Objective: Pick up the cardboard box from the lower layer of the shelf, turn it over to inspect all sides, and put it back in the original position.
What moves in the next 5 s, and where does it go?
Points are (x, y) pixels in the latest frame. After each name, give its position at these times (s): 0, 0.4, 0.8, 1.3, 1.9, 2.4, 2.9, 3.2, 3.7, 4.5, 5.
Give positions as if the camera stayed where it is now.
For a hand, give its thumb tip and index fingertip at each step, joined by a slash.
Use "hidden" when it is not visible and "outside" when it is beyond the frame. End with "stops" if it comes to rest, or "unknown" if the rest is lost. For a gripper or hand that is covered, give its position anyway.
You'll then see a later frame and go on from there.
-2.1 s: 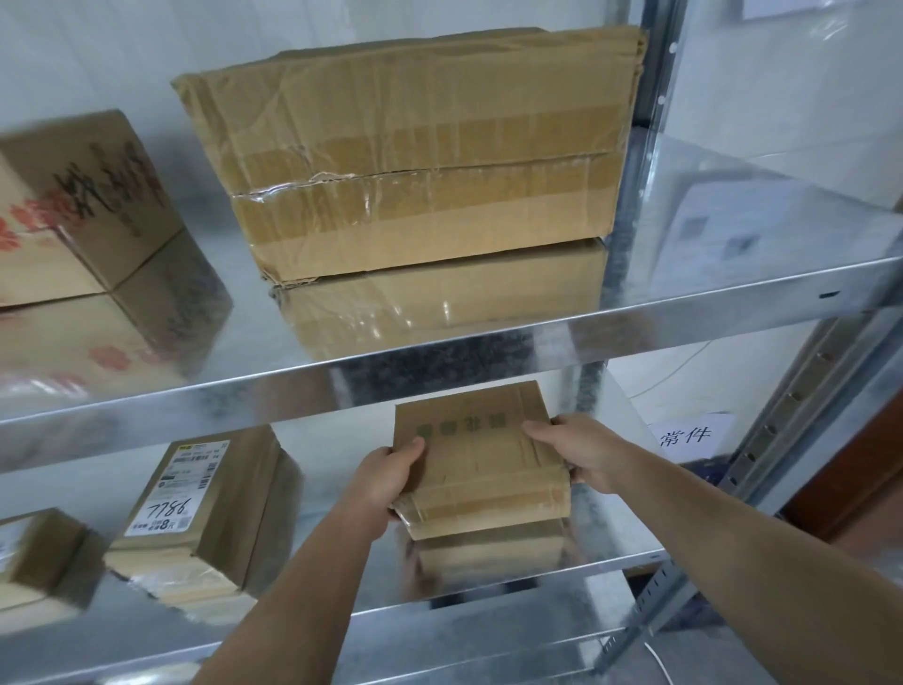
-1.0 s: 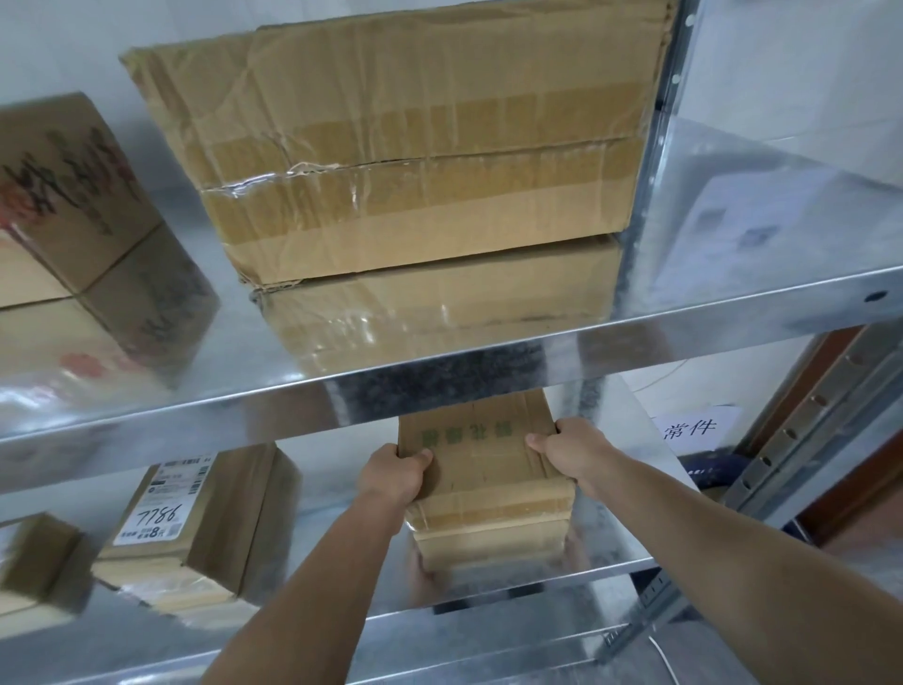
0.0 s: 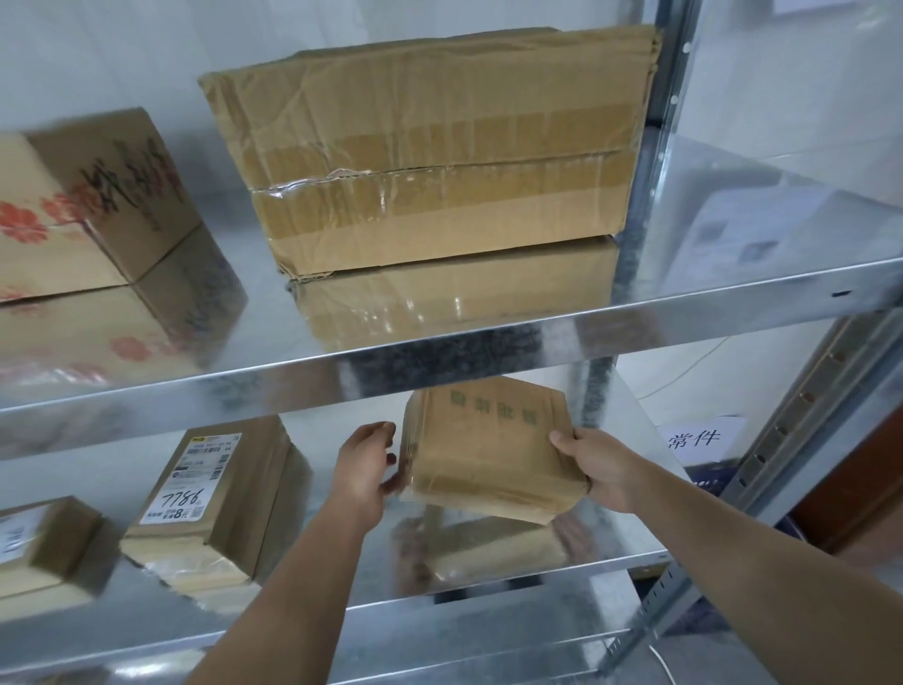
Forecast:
small cardboard box with green print: (491, 448) (468, 458) (476, 467) (478, 467) (483, 462) (475, 438) (480, 468) (483, 479) (484, 482) (480, 464) (483, 468)
left hand: (386, 425)/(393, 427) (402, 401)/(416, 407) (442, 399)/(446, 413) (453, 402)/(444, 411) (458, 399)/(450, 408) (421, 370)/(440, 388) (443, 411)/(452, 428) (466, 436)/(457, 448) (463, 442)/(456, 454) (424, 407)/(435, 415) (446, 398)/(439, 422)
right hand: (550, 438)/(540, 444) (520, 445)/(515, 437) (505, 380)/(497, 420) (483, 407)/(487, 422) (489, 403)/(492, 419) (517, 362)/(500, 384) (490, 408)/(496, 419) (487, 435)/(500, 441) (489, 437)/(499, 444) (535, 362)/(509, 399) (493, 384)/(505, 406)

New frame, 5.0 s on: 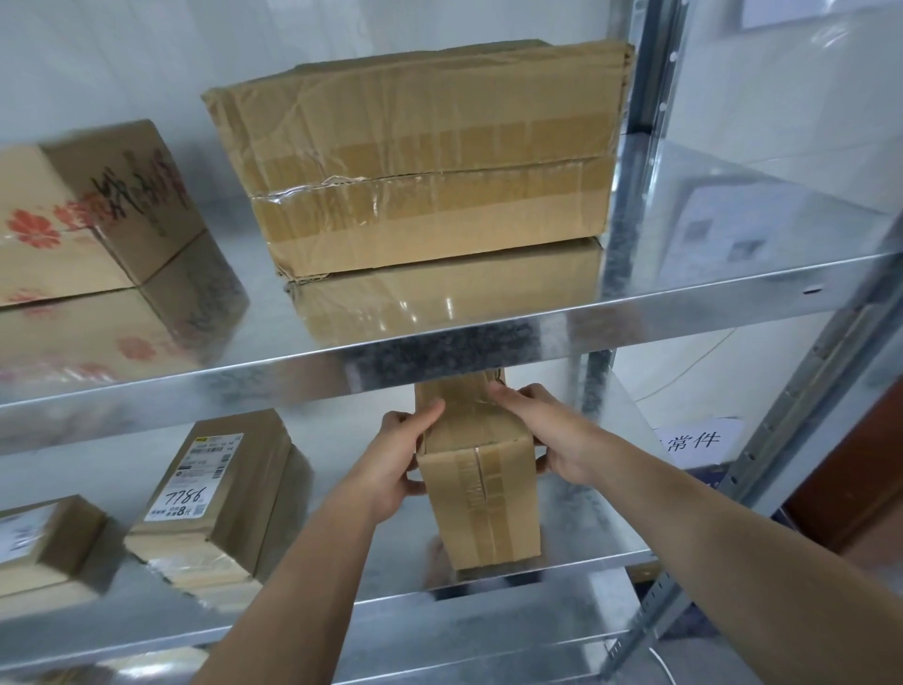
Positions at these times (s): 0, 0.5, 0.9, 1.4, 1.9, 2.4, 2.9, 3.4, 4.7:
small cardboard box with green print: (477, 465) (476, 463) (501, 459) (509, 454) (506, 446) (508, 454) (509, 459) (509, 459) hidden
left hand: (441, 397)/(435, 421) (453, 415)/(431, 421) (416, 425)/(437, 440) (422, 463)/(462, 475) (413, 438)/(455, 445) (407, 450)/(415, 456) (261, 573)/(273, 577) outside outside
right hand: (487, 383)/(499, 405) (479, 411)/(502, 407) (519, 407)/(525, 408) (591, 425)/(577, 407) (580, 414)/(558, 429) (564, 394)/(552, 387) (327, 532)/(326, 555) outside outside

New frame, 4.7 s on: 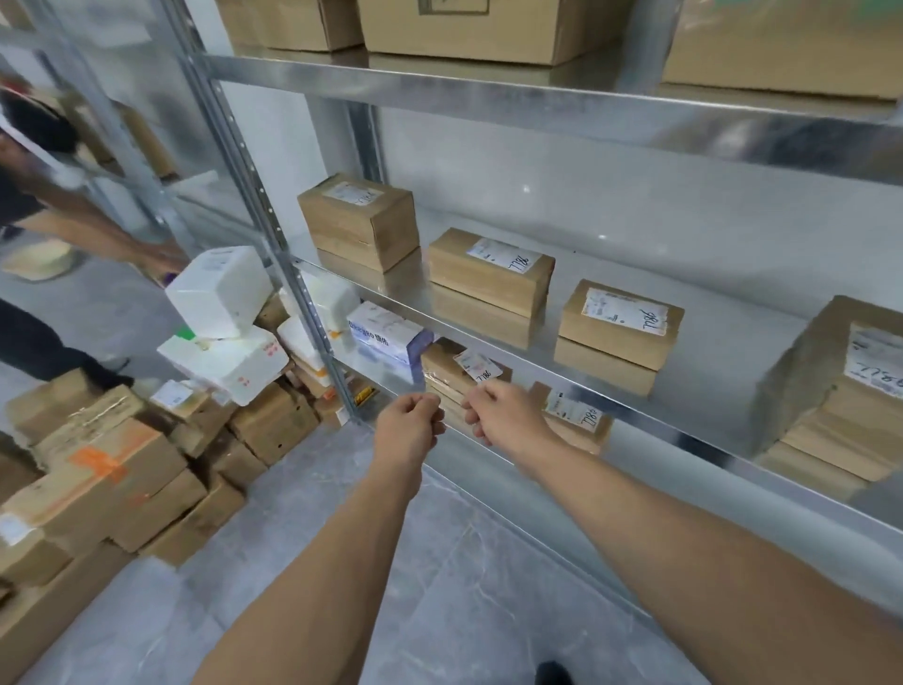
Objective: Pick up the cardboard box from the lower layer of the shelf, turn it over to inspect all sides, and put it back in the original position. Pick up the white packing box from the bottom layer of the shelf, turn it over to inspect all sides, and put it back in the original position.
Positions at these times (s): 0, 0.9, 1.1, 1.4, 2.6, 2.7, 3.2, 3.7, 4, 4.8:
left hand: (436, 403)/(440, 409) (302, 318)/(303, 322) (304, 301)/(302, 303) (300, 281)/(299, 284) (338, 327)/(339, 326) (338, 326)/(339, 322) (349, 321)/(353, 319) stops
right hand: (471, 396)/(464, 410) (334, 316)/(322, 323) (334, 302)/(322, 306) (319, 277)/(305, 282) (380, 346)/(372, 348) (391, 347)/(386, 348) (412, 346)/(424, 347) (408, 343)/(418, 346) (413, 343)/(424, 344) (421, 341)/(416, 346)

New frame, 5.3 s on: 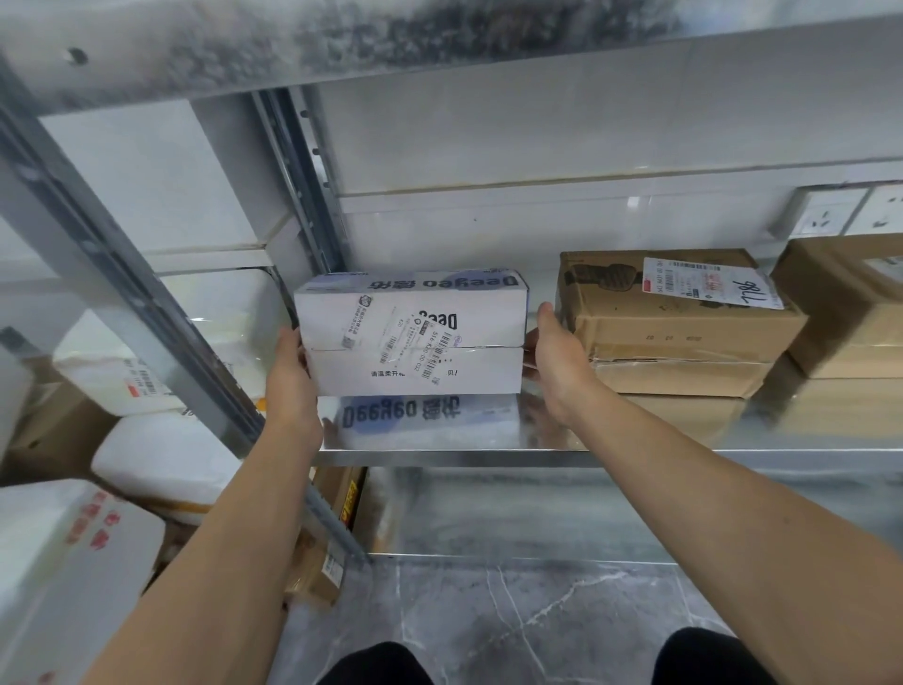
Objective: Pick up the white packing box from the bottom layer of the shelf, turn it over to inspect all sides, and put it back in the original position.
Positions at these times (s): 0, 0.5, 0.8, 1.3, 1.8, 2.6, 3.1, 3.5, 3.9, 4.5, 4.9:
white and blue Deeyeo box: (413, 333) (424, 339) (428, 342) (426, 342) (423, 334) (424, 355) (424, 357) (425, 357) (425, 354) (420, 339) (417, 354)
left hand: (294, 327)/(331, 328) (301, 329)/(340, 341) (305, 333)/(344, 341) (304, 334)/(341, 339) (293, 326)/(329, 328) (285, 322)/(333, 332) (299, 327)/(327, 331) (296, 327)/(324, 333) (296, 321)/(334, 328) (301, 315)/(321, 317) (296, 313)/(320, 323)
right hand: (545, 309)/(520, 335) (544, 299)/(515, 319) (546, 301)/(518, 323) (543, 306)/(514, 324) (534, 318)/(515, 323) (541, 305)/(530, 311) (535, 303)/(526, 315) (538, 308)/(531, 317) (537, 300)/(528, 309) (540, 332)/(518, 306) (535, 304)/(522, 304)

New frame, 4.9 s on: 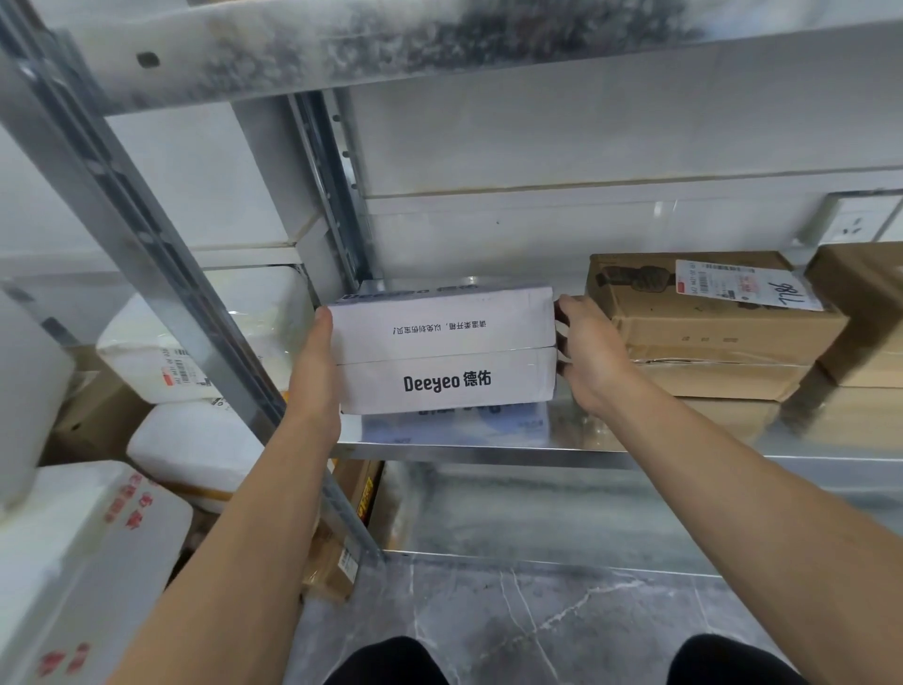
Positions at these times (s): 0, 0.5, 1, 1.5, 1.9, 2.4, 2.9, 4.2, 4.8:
white and blue Deeyeo box: (443, 349) (442, 343) (440, 325) (439, 292) (446, 299) (454, 302) (465, 290) (444, 309) (449, 332)
left hand: (327, 306)/(349, 317) (317, 309)/(353, 312) (310, 282)/(350, 284) (319, 265)/(340, 258) (347, 251)/(382, 249) (381, 274)/(398, 267) (380, 275)/(404, 257) (326, 327)/(349, 303) (332, 348)/(348, 339)
right hand: (560, 304)/(546, 304) (563, 297)/(550, 302) (556, 319)/(555, 312) (556, 350)/(539, 317) (519, 354)/(495, 357) (512, 304)/(493, 302) (539, 236)/(500, 272) (560, 349)/(548, 315) (561, 343)/(540, 339)

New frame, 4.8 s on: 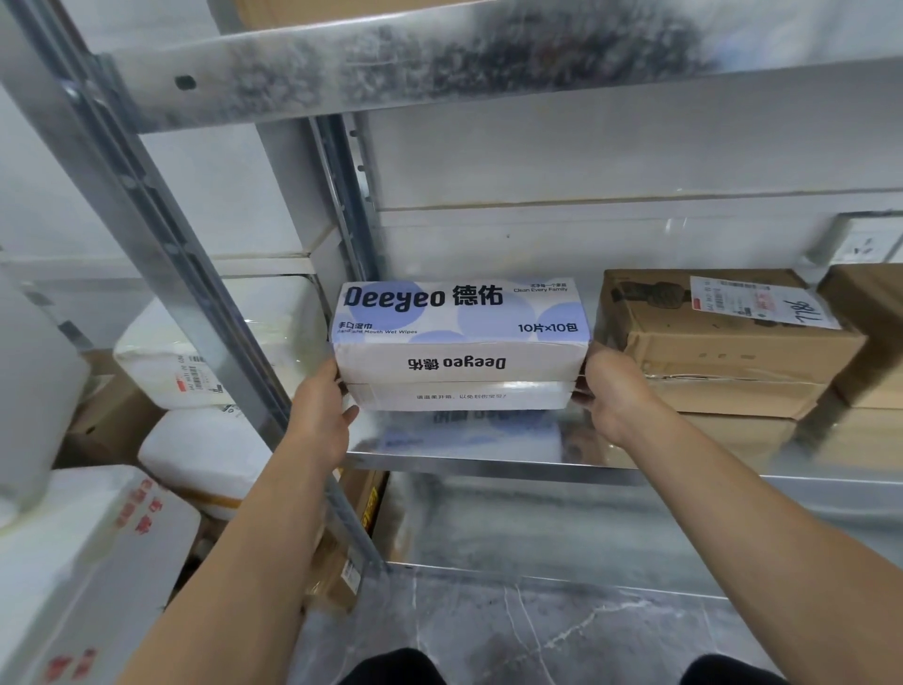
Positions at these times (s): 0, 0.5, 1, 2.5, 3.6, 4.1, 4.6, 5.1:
white and blue Deeyeo box: (460, 345) (497, 346) (481, 356) (476, 376) (476, 374) (473, 358) stops
cardboard box with dark patch: (727, 342) (760, 332) stops
left hand: (344, 358)/(360, 350) (373, 341)/(403, 352) (331, 331)/(372, 336) (385, 342)/(384, 352) (381, 337)/(385, 357) (357, 315)/(369, 327) (376, 321)/(382, 325) (385, 324)/(388, 322)
right hand: (571, 358)/(550, 354) (608, 339)/(613, 330) (595, 340)/(576, 339) (551, 336)/(554, 349) (554, 331)/(553, 342) (575, 302)/(557, 315) (558, 301)/(545, 318) (532, 316)/(545, 319)

